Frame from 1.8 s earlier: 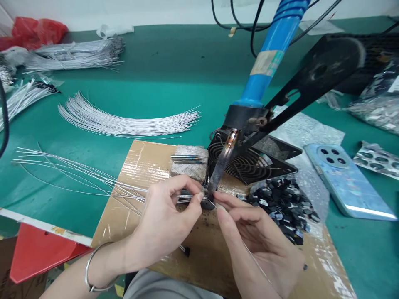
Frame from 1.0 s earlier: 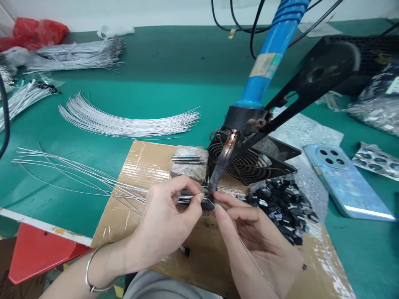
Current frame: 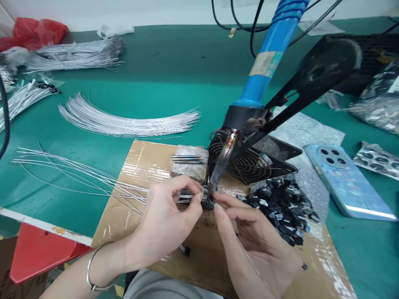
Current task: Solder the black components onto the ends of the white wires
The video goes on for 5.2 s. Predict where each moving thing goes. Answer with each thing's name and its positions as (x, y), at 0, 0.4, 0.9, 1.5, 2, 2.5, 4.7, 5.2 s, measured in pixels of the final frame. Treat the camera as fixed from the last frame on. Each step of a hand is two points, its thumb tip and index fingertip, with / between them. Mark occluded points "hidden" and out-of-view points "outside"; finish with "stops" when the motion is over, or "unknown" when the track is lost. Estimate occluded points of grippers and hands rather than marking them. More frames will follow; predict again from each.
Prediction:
white wires with black connector: (115, 183) (116, 182) (115, 182) (115, 182) (116, 183) (115, 183) (99, 184) (99, 184)
small bunch of white wires: hidden hidden hidden hidden hidden hidden (125, 125) (137, 194)
thin solder wire: (245, 250) (244, 250) (244, 250) (243, 251) (244, 251) (243, 250) hidden (239, 270)
left hand: (198, 196)/(203, 201) (199, 197)/(204, 204) (198, 198)/(204, 205) (198, 198)/(204, 205) (198, 198)/(203, 206) (198, 199)/(203, 206) (142, 125)/(141, 130) (151, 207)/(145, 212)
right hand: (217, 211)/(220, 221) (216, 212)/(219, 220) (218, 212)/(221, 220) (225, 227)/(217, 220) (229, 218)/(221, 216) (235, 223)/(218, 218) unknown

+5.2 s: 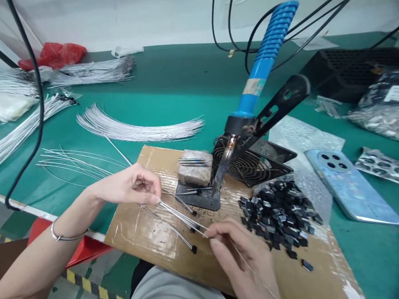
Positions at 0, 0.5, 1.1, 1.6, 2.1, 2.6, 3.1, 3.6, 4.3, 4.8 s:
small bunch of white wires: (150, 191) (136, 188) (130, 187) (127, 185) stops
thin solder wire: (244, 261) (236, 256) (267, 245) (242, 242) (242, 239) (245, 238) (244, 241) (244, 243) (241, 240) (243, 237)
left hand: (162, 203)/(157, 208) (184, 225)/(188, 216) (203, 212)/(196, 218) (203, 212)/(198, 218) (204, 212)/(197, 220) (207, 217)/(201, 225) (201, 214)/(197, 224) (203, 213)/(199, 222) (201, 211)/(197, 220) (200, 215)/(197, 225)
right hand: (211, 234)/(209, 247) (206, 229)/(209, 250) (287, 231)/(261, 252) (213, 219)/(206, 214) (213, 219)/(208, 215) (216, 222)/(211, 227) (215, 218)/(209, 222) (217, 217)/(209, 219) (211, 219)/(207, 218) (215, 221)/(210, 227)

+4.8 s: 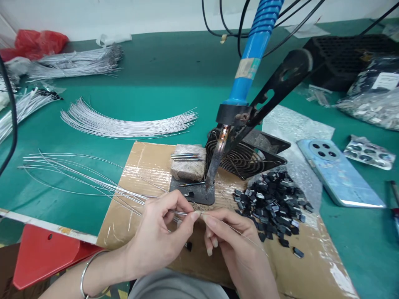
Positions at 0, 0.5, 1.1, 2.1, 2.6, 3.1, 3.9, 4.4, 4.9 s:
small bunch of white wires: (113, 187) (114, 187) (114, 190) (107, 192) (109, 191) (108, 190) (115, 187) stops
small black component: hidden hidden hidden hidden (243, 222) (242, 214) (203, 208) (203, 208) (207, 208)
thin solder wire: (236, 232) (235, 233) (236, 238) (272, 270) (289, 284) (284, 281) (242, 240) (241, 241) (240, 245)
left hand: (193, 211)/(190, 222) (191, 210)/(188, 221) (189, 211)/(189, 220) (192, 207)/(190, 213) (190, 205)/(192, 209) (188, 203)/(190, 210) (200, 204)/(199, 212) (200, 206)/(199, 215) (201, 204)/(197, 211)
right hand: (208, 217)/(203, 224) (206, 216)/(201, 222) (207, 215)/(201, 221) (264, 217)/(220, 212) (240, 224)/(250, 221) (245, 221)/(246, 217) (207, 209)/(203, 205) (206, 207)/(202, 205) (233, 209)/(213, 193)

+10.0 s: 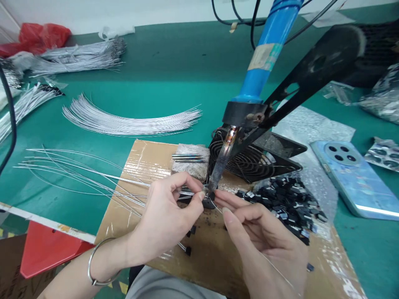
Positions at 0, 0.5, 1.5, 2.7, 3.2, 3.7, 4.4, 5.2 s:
small bunch of white wires: (118, 178) (117, 178) (118, 177) (117, 177) (117, 177) (117, 177) (113, 178) (101, 177)
small black component: (211, 196) (211, 197) (211, 196) (211, 198) (211, 198) (211, 199) (203, 202) (189, 219)
thin solder wire: (256, 248) (256, 249) (255, 251) (253, 254) (251, 253) (251, 256) (271, 263) (308, 272)
left hand: (201, 195)/(203, 201) (201, 194)/(204, 200) (199, 195)/(203, 202) (198, 197)/(203, 203) (197, 197)/(203, 203) (198, 198)/(203, 205) (190, 199)/(194, 204) (149, 134)/(155, 141)
right hand: (225, 207)/(231, 228) (221, 208)/(228, 227) (221, 208)/(227, 227) (220, 209)/(225, 227) (219, 212)/(222, 228) (217, 212)/(221, 224) (233, 213)/(239, 228) (264, 211)/(269, 223)

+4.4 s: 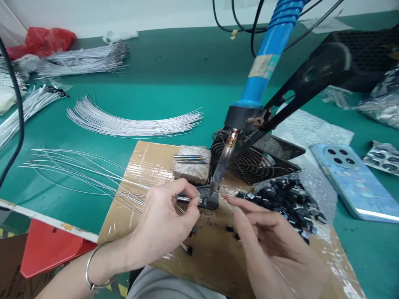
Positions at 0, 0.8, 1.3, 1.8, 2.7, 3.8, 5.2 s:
small bunch of white wires: (117, 178) (108, 176) stops
small bunch of white wires: hidden (140, 132) (133, 123) (131, 194) (119, 188) (118, 189) (114, 191)
small black component: (204, 202) (191, 218) (191, 218) (191, 218) hidden hidden hidden
thin solder wire: (271, 262) (307, 270) (271, 265) (239, 260) (229, 262) (233, 254) (242, 247)
left hand: (192, 199)/(196, 204) (152, 135)/(157, 142) (144, 120)/(144, 124) (142, 200)/(136, 205) unknown
right hand: (234, 213)/(240, 228) (265, 211)/(269, 223) (268, 211)/(276, 222) (214, 234)/(209, 240) (197, 233)/(201, 255) (209, 225)/(212, 252) (210, 225)/(203, 231)

